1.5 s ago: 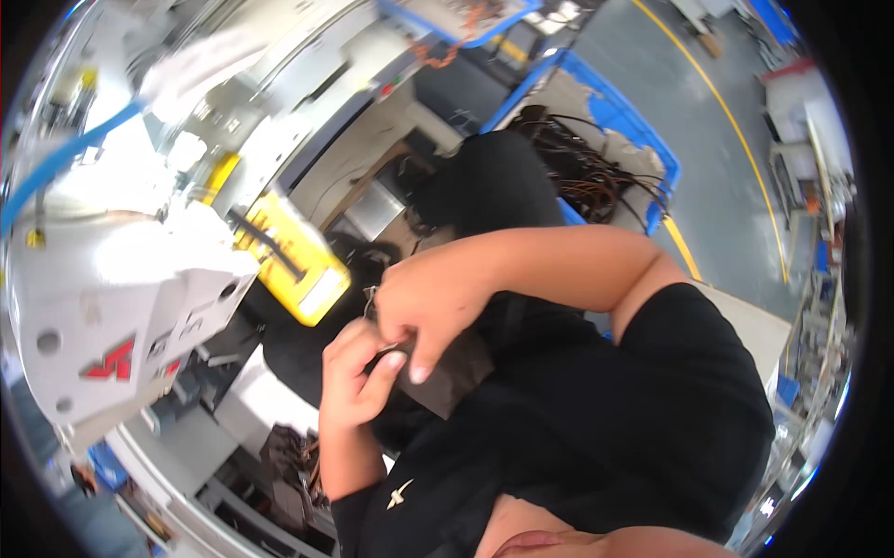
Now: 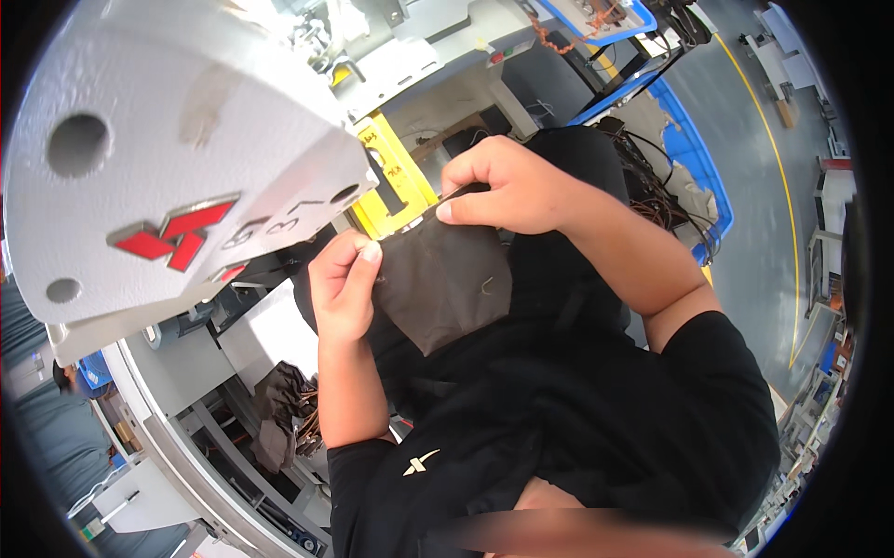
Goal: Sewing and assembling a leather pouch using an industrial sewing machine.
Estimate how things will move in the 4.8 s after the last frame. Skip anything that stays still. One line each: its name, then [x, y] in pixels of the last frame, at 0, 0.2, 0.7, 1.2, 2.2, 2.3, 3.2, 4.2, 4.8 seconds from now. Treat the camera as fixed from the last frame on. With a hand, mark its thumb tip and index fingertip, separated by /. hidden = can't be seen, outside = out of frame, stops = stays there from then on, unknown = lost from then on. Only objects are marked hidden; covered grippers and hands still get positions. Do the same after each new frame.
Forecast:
dark brown leather zipper pouch: [441, 283] [435, 274] [415, 235] [419, 234] [412, 254] [411, 259] [420, 249] [422, 262] [427, 253]
left hand: [374, 248]/[375, 267] [364, 238]/[365, 258] [331, 209]/[311, 184] [330, 214]/[313, 190] [327, 169]/[319, 159] [359, 134]/[349, 124] [324, 241]/[328, 215] [363, 255]/[318, 226] [427, 312]/[389, 267]
right hand: [447, 214]/[461, 210] [441, 210]/[455, 213] [411, 157]/[426, 165] [408, 158]/[417, 167] [395, 176]/[410, 178] [396, 182]/[407, 185] [401, 192]/[416, 197] [428, 182]/[446, 158] [469, 268]/[492, 266]

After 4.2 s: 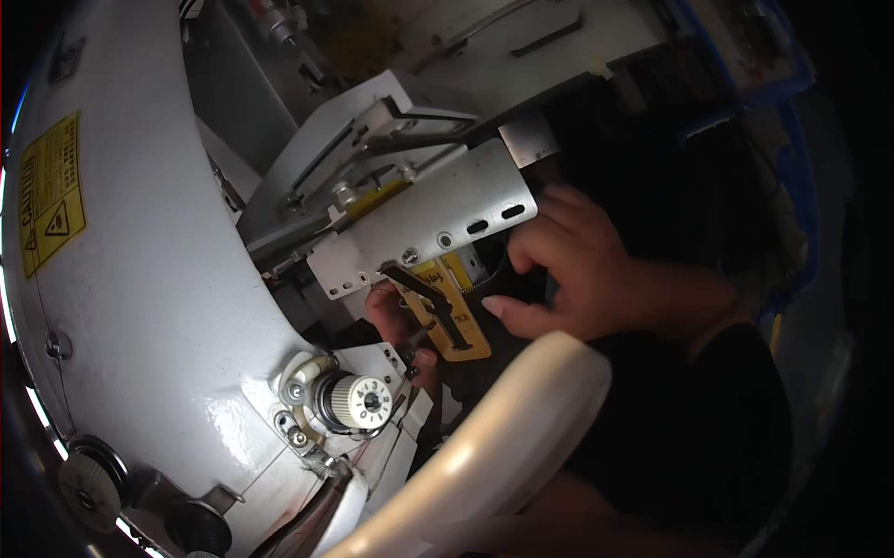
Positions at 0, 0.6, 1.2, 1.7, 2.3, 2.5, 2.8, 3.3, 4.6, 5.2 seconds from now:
dark brown leather zipper pouch: [489, 347] [495, 333] [491, 302] [492, 338] [500, 343] [495, 318] [498, 321] [502, 327] [478, 328] [486, 268]
left hand: [433, 347]/[393, 284] [485, 386]/[463, 316] [469, 388]/[457, 395] [473, 401]/[458, 402] [487, 390]/[478, 380] [483, 389]/[479, 380] [490, 412]/[452, 342] [508, 376]/[462, 327] [454, 387]/[440, 394] [466, 348]/[450, 350]
right hand: [502, 300]/[527, 269] [524, 384]/[549, 372] [535, 407]/[545, 388] [536, 411]/[552, 398] [473, 295]/[502, 292] [469, 296]/[502, 288] [467, 291]/[486, 280] [473, 294]/[502, 287] [540, 416]/[552, 405] unknown

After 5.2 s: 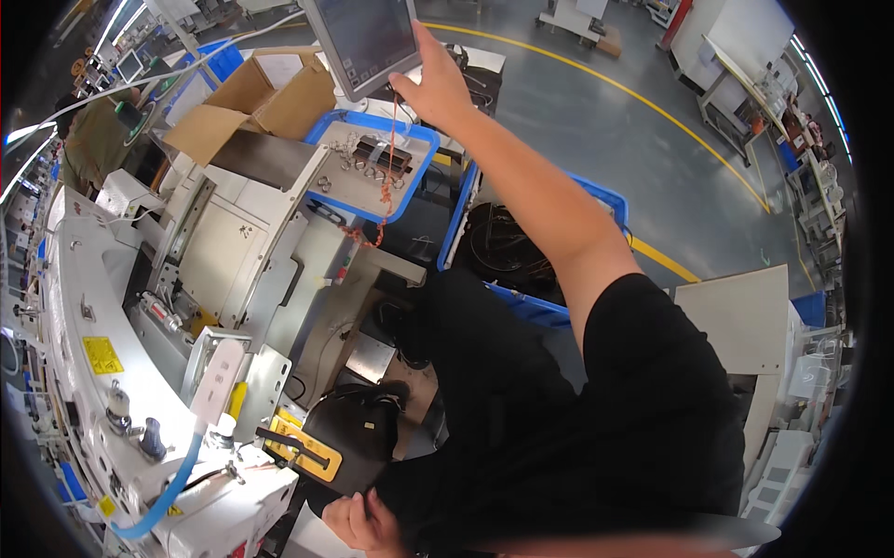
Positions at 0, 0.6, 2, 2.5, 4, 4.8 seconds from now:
dark brown leather zipper pouch: [352, 437] [352, 437] [367, 415] [395, 467] [351, 434] [300, 483]
left hand: [370, 491]/[358, 497] [376, 485]/[366, 494] [300, 438]/[316, 414] outside/[401, 506] [320, 486]/[317, 474] [309, 479]/[315, 472]
right hand: [393, 77]/[417, 25] [365, 283]/[367, 270] [331, 358]/[327, 372] [411, 430]/[388, 436] [385, 437]/[362, 430] [354, 442]/[327, 447]

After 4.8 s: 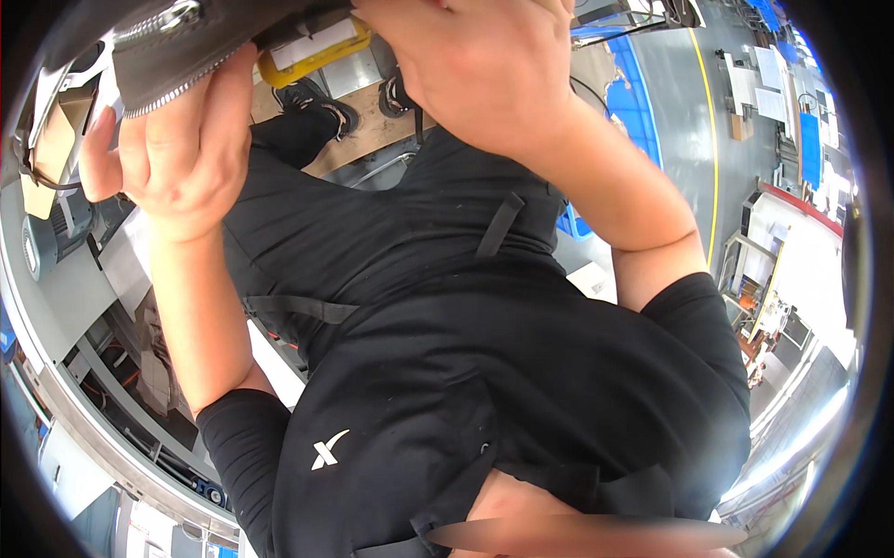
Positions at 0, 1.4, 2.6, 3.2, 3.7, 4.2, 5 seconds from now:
dark brown leather zipper pouch: [217, 35] [189, 8] [343, 130] [286, 123] [319, 96] [316, 111] [336, 101]
left hand: [220, 68]/[243, 58] [251, 63]/[232, 67] [149, 130]/[198, 92] [196, 88]/[243, 53] [248, 82]/[264, 64] [235, 85]/[242, 63] [243, 99]/[223, 79]
right hand: [387, 20]/outside [386, 2]/outside [558, 191]/[571, 151] [341, 113]/[299, 52] [365, 139]/[345, 129] [368, 127]/[375, 106] [368, 13]/[400, 22]

